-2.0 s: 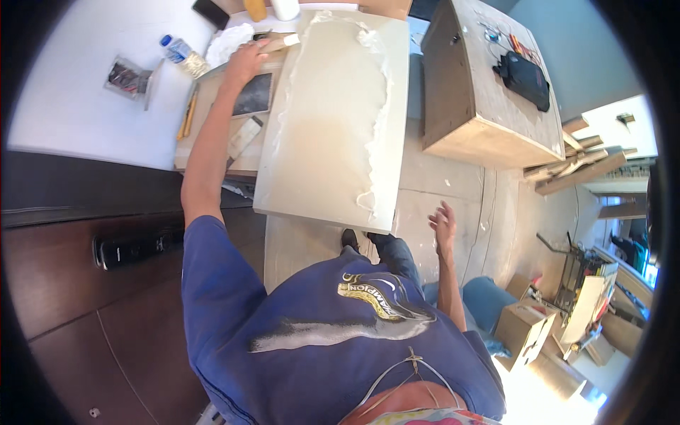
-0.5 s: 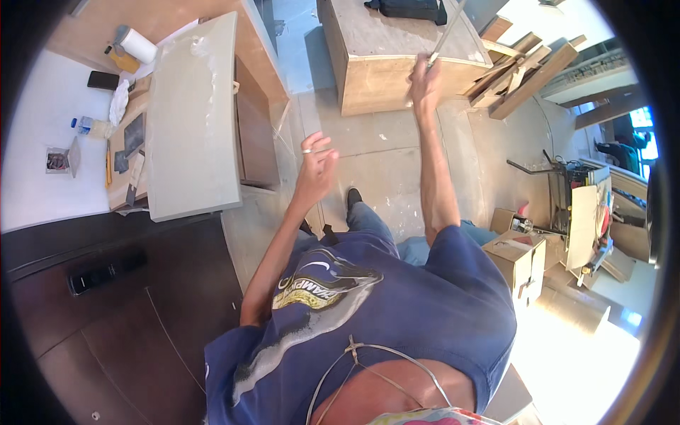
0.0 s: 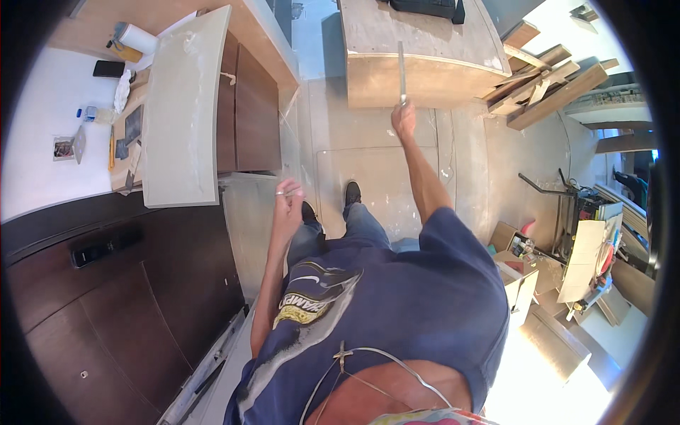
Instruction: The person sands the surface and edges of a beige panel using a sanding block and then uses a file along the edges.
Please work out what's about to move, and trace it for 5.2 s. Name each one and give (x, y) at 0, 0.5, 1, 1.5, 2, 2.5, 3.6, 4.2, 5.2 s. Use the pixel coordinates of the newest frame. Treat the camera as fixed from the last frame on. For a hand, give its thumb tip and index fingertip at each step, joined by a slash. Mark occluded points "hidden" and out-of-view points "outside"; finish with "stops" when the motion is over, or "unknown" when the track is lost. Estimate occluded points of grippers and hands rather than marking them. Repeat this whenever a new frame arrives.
long flat metal file with a pale handle: (403, 87) (327, 149) (249, 176) (220, 161) (218, 162) (216, 157) (241, 165) (217, 141) (210, 123)
left hand: (297, 191)/(287, 178) (315, 126)/(311, 117) (158, 160)/(155, 155) (154, 164)/(147, 162) (153, 163)/(146, 160) (152, 163)/(144, 159) (149, 169)/(142, 165) (204, 166)/(199, 168) (150, 155)/(145, 155)
right hand: (397, 103)/(402, 103) (339, 153)/(318, 147) (266, 191)/(254, 174) (247, 177)/(229, 168) (245, 177)/(227, 169) (240, 172)/(223, 163) (263, 179)/(249, 168) (236, 151)/(225, 142) (232, 136)/(218, 128)

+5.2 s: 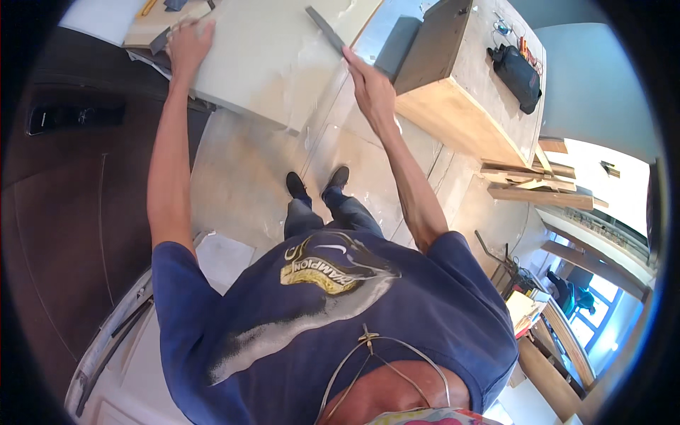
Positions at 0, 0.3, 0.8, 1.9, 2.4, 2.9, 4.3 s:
long flat metal file with a pale handle: (340, 47) (346, 47) (341, 30) (334, 82) (349, 56) (356, 24) (367, 14)
left hand: (217, 23)/(206, 20) (206, 21)/(197, 19) (202, 24)/(195, 23) (203, 23)/(198, 21) (211, 17)/(206, 11) (204, 22)/(199, 17) (201, 26)/(199, 20)
right hand: (353, 78)/(345, 58) (358, 75)/(350, 57) (360, 60)/(350, 42) (346, 108)/(339, 91) (361, 80)/(356, 62) (370, 50)/(364, 33) (383, 37)/(374, 19)

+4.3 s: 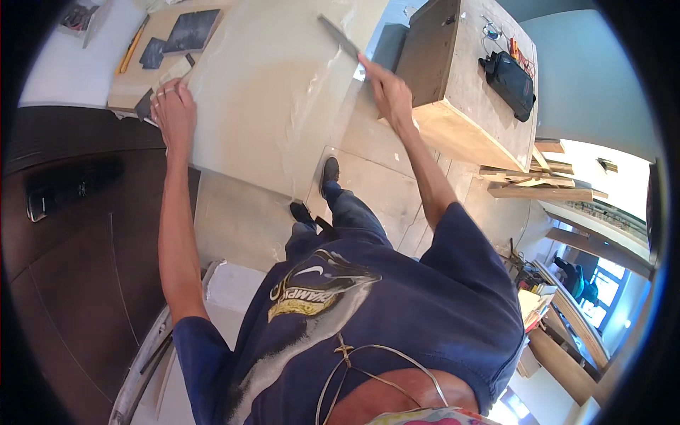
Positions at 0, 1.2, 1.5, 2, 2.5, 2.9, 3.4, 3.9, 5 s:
long flat metal file with a pale handle: (354, 52) (355, 38) (359, 63) (362, 35) (367, 14) (366, 14) (373, 8) (372, 23) (377, 3)
left hand: (181, 85)/(177, 77) (179, 87)/(176, 79) (174, 92)/(171, 84) (176, 90)/(174, 83) (174, 92)/(171, 84) (173, 94)/(171, 85) (173, 94)/(170, 86) stops
right hand: (372, 76)/(362, 58) (371, 61)/(362, 42) (374, 88)/(367, 70) (379, 58)/(371, 41) (380, 40)/(372, 22) (382, 36)/(375, 17) (389, 28)/(381, 12) (388, 44)/(380, 28) (391, 25)/(383, 9)

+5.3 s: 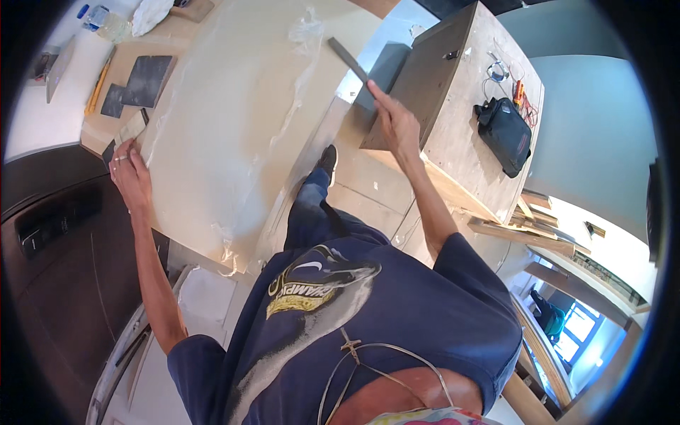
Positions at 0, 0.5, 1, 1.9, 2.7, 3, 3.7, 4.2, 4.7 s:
long flat metal file with a pale handle: (363, 76) (369, 54) (376, 27) (377, 15) (360, 70) (365, 16) (353, 65) (340, 94) (337, 76)
right hand: (377, 104)/(371, 85) (382, 76)/(375, 57) (389, 54)/(383, 36) (389, 38)/(382, 19) (375, 96)/(368, 74) (381, 38)/(375, 17) (367, 86)/(358, 68) (360, 122)/(350, 103) (352, 110)/(343, 89)

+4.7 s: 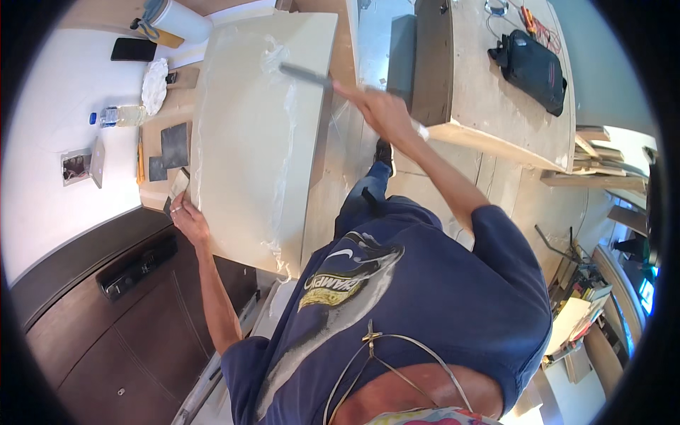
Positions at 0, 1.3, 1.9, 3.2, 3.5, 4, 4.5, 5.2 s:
long flat metal file with a pale handle: (326, 83) (319, 92) (314, 133) (336, 15) (322, 133) (317, 140) (312, 152) (306, 148)
right hand: (354, 107)/(337, 92) (337, 110)/(326, 92) (335, 138)/(322, 125) (350, 40)/(343, 23) (344, 146)/(331, 134) (339, 147)/(324, 136) (332, 163)/(319, 151) (325, 162)/(314, 150)

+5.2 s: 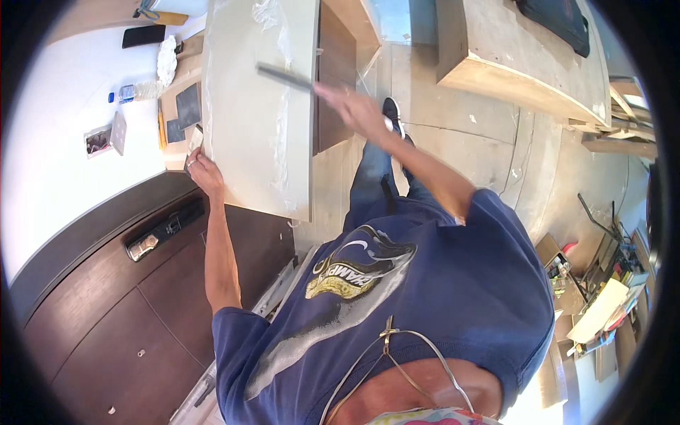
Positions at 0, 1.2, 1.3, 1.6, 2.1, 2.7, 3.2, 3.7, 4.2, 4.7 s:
long flat metal file with a pale handle: (307, 85) hidden hidden (318, 177) (312, 177) (304, 165) (306, 162) (264, 116) (181, 100) (165, 101)
left hand: (199, 155)/(198, 150) (200, 144)/(199, 139) (200, 143)/(199, 139) (199, 141)/(196, 137) (199, 136)/(196, 133) (200, 137)/(197, 133) (201, 138)/(198, 134) (205, 138)/(203, 135) (207, 150)/(205, 147) (219, 144)/(211, 138)
right hand: (330, 98)/(315, 85) (335, 136)/(318, 124) (334, 134)/(317, 121) (340, 187)/(326, 179) (331, 189)/(319, 181) (327, 180)/(312, 170) (328, 176)/(314, 166) (286, 134)/(268, 113) (173, 113)/(174, 87) (204, 115)/(182, 90)

